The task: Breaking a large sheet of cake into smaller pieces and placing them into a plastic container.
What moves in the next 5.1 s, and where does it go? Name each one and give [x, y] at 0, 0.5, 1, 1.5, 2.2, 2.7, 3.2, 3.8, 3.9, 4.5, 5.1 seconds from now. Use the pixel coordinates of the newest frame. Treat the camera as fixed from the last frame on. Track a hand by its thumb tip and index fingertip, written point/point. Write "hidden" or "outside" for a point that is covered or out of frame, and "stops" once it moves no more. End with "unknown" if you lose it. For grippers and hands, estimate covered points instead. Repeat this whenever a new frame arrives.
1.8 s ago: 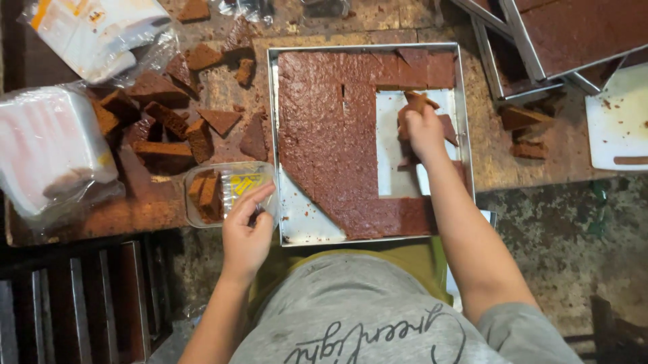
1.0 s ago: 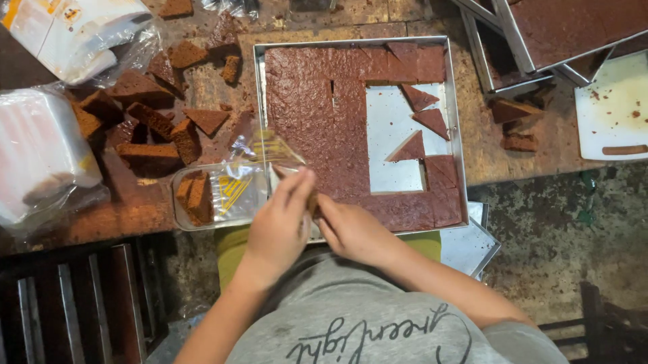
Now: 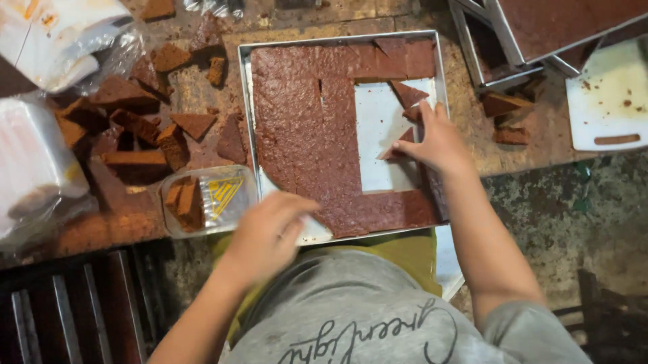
triangular brown cake piece: [407, 94] [407, 94] [403, 96] [421, 147] hidden hidden hidden hidden hidden hidden hidden
triangular brown cake piece: [413, 113] [385, 129] [407, 106] [424, 162] hidden hidden hidden hidden hidden hidden hidden
triangular brown cake piece: [401, 145] [371, 116] [397, 105] [410, 165] hidden hidden hidden hidden hidden hidden hidden
triangular brown cake piece: [390, 47] [390, 47] [390, 47] [390, 47] [365, 62] [384, 96] [400, 96] [409, 165] [402, 164] hidden hidden
triangular brown cake piece: [421, 58] [421, 58] [421, 58] [421, 58] [421, 58] [421, 58] [404, 80] [411, 162] [404, 159] hidden hidden
right hand: [391, 151]/[414, 104] [377, 150]/[389, 120] [396, 122]/[397, 91] [405, 177]/[427, 152] [356, 73]/[363, 51] [375, 118]/[393, 80] [393, 121]/[411, 73] [409, 187]/[410, 154] [406, 185]/[405, 155] [397, 179]/[400, 155] [379, 173]/[393, 162]

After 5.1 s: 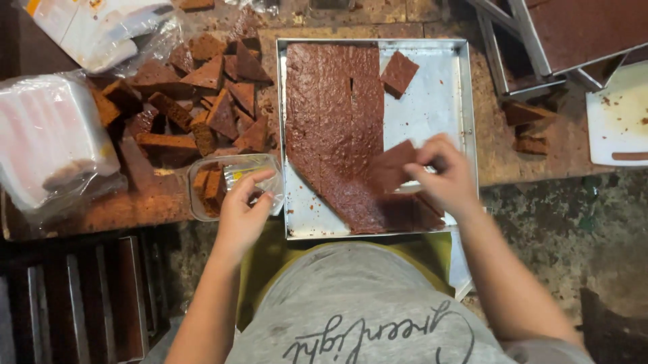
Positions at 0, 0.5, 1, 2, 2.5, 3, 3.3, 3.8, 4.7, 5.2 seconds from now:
triangular brown cake piece: hidden [430, 194] [430, 194] [430, 194] [435, 177] [360, 164] [333, 175] hidden hidden hidden
left hand: [268, 196]/[272, 173] [305, 207]/[313, 167] [285, 188]/[280, 180] [280, 195]/[276, 189] [272, 202]/[275, 191] [295, 203]/[305, 172] [319, 195]/[332, 156] [282, 193]/[277, 185] [296, 193]/[295, 168] [265, 187]/[261, 188]
right hand: [406, 166]/[421, 156] [349, 198]/[334, 173] [396, 137]/[390, 100] [435, 153]/[427, 127] [443, 191]/[443, 170] [378, 171]/[365, 157] [338, 195]/[322, 181] [368, 164]/[362, 124] [364, 140]/[347, 118] [402, 82]/[402, 50]

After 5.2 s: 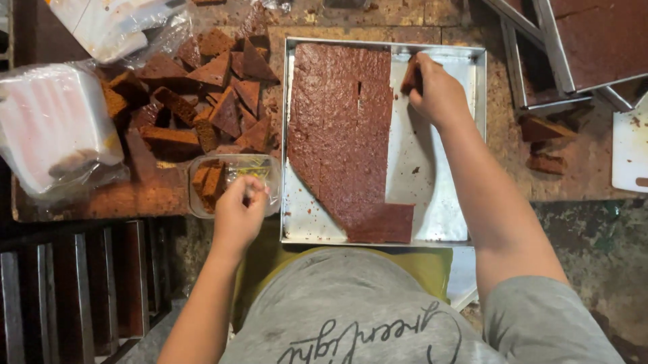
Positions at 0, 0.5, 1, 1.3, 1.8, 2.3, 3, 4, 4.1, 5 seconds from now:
triangular brown cake piece: [411, 75] [353, 147] hidden hidden hidden hidden hidden hidden hidden hidden
triangular brown cake piece: [418, 77] [441, 92] [441, 92] [444, 88] [289, 185] hidden hidden hidden hidden hidden
triangular brown cake piece: [399, 221] [399, 221] [399, 221] [399, 221] [399, 221] [399, 221] [416, 180] [318, 179] [306, 178] hidden
clear bag with yellow print: hidden hidden hidden hidden hidden hidden [247, 185] [262, 159] [324, 184] hidden
left hand: [267, 189]/[263, 191] [290, 197]/[300, 165] [282, 194]/[281, 175] [276, 193]/[279, 187] [289, 197]/[303, 161] [290, 197]/[289, 179] [277, 201]/[276, 205] [308, 210]/[320, 174] [331, 230]/[350, 200] [265, 197]/[264, 190]
right hand: [417, 91]/[419, 58] [371, 155]/[363, 134] [415, 104]/[403, 83] [432, 92]/[447, 88] [319, 202]/[297, 186] [401, 179]/[406, 145] [405, 188]/[413, 168] [333, 217]/[316, 191] [336, 210]/[327, 202] [375, 207]/[373, 189]

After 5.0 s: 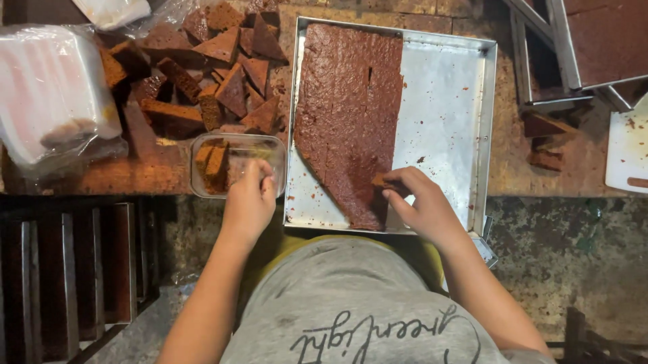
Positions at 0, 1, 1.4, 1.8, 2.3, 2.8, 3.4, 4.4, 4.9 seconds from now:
triangular brown cake piece: [385, 182] [364, 202] [387, 170] [339, 188] [334, 189] [332, 159] [302, 155] hidden hidden
clear bag with yellow print: hidden [269, 174] [296, 174] [305, 158] [320, 186] [241, 156] [306, 171] hidden hidden
left hand: [269, 179]/[269, 172] [273, 168]/[276, 169] [287, 190]/[301, 178] [319, 201]/[338, 164] [327, 181]/[345, 169] [299, 157]/[302, 128] [289, 162]/[292, 153] [175, 30]/[176, 12] outside
right hand: [382, 194]/[380, 176] [363, 202]/[362, 189] [386, 173]/[385, 160] [362, 199]/[342, 178] [340, 202]/[329, 169] [324, 162]/[322, 136] [320, 172]/[314, 163] [406, 125]/[422, 98] [399, 134]/[407, 111]

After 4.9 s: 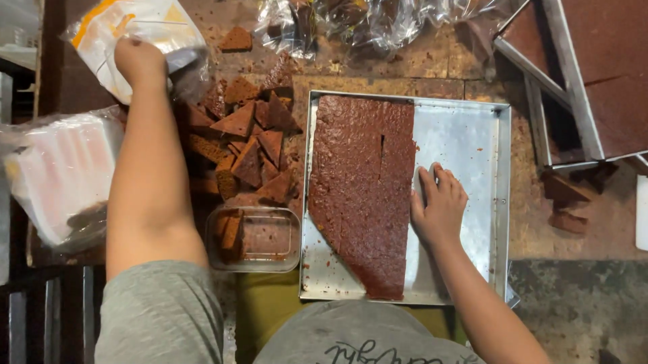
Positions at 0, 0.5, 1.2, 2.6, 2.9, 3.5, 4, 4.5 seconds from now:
stack of clear bags with yellow print: hidden hidden hidden [363, 314] [389, 356] [433, 297] [525, 226] [637, 201]
left hand: [139, 47]/[141, 41] [153, 39]/[145, 28] [152, 22]/[136, 20] [337, 273]/[390, 267] [374, 357]/[414, 331] [410, 311]/[418, 271] [254, 356]/[245, 363] [262, 341]/[253, 343]
right hand: [414, 193]/[421, 170] [415, 191]/[423, 169] [416, 190]/[424, 168] [430, 256]/[414, 258] [398, 301]/[378, 303] [476, 284]/[489, 289] [556, 212]/[568, 215] [589, 219]/[589, 233]

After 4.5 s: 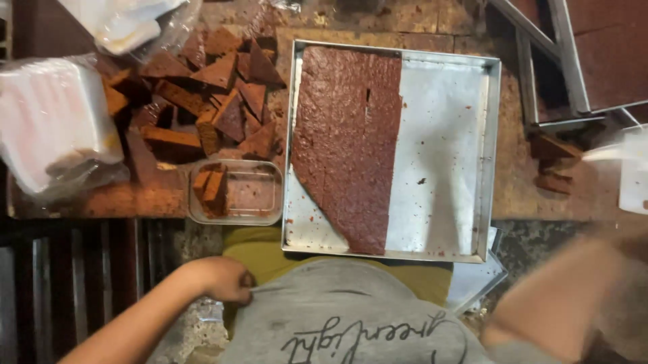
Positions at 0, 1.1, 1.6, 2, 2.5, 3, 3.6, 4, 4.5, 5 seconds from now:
stack of clear bags with yellow print: [618, 152] [476, 205] [276, 264] [256, 226] [240, 203] stops
triangular brown cake piece: hidden hidden hidden hidden hidden [335, 229] [360, 223] [377, 219] [378, 209] hidden
triangular brown cake piece: hidden hidden hidden hidden hidden [347, 233] [366, 234] [378, 235] [379, 240] [379, 240]
left hand: [247, 293]/[238, 296] [366, 256]/[357, 195] [271, 246]/[331, 197] [289, 244]/[282, 187] [259, 217]/[249, 218] [262, 209]/[257, 206] [256, 196]/[258, 189] [256, 206]/[258, 197] [270, 230]/[283, 205] [336, 232]/[344, 214]
right hand: [571, 175]/[570, 188] [511, 175]/[523, 179] [365, 160]/[339, 139] [303, 209]/[293, 205] [317, 177]/[318, 163] [345, 249]/[363, 237] [317, 243]/[323, 211] [378, 238]/[392, 220] [364, 229]/[372, 206] [362, 227]/[344, 193]

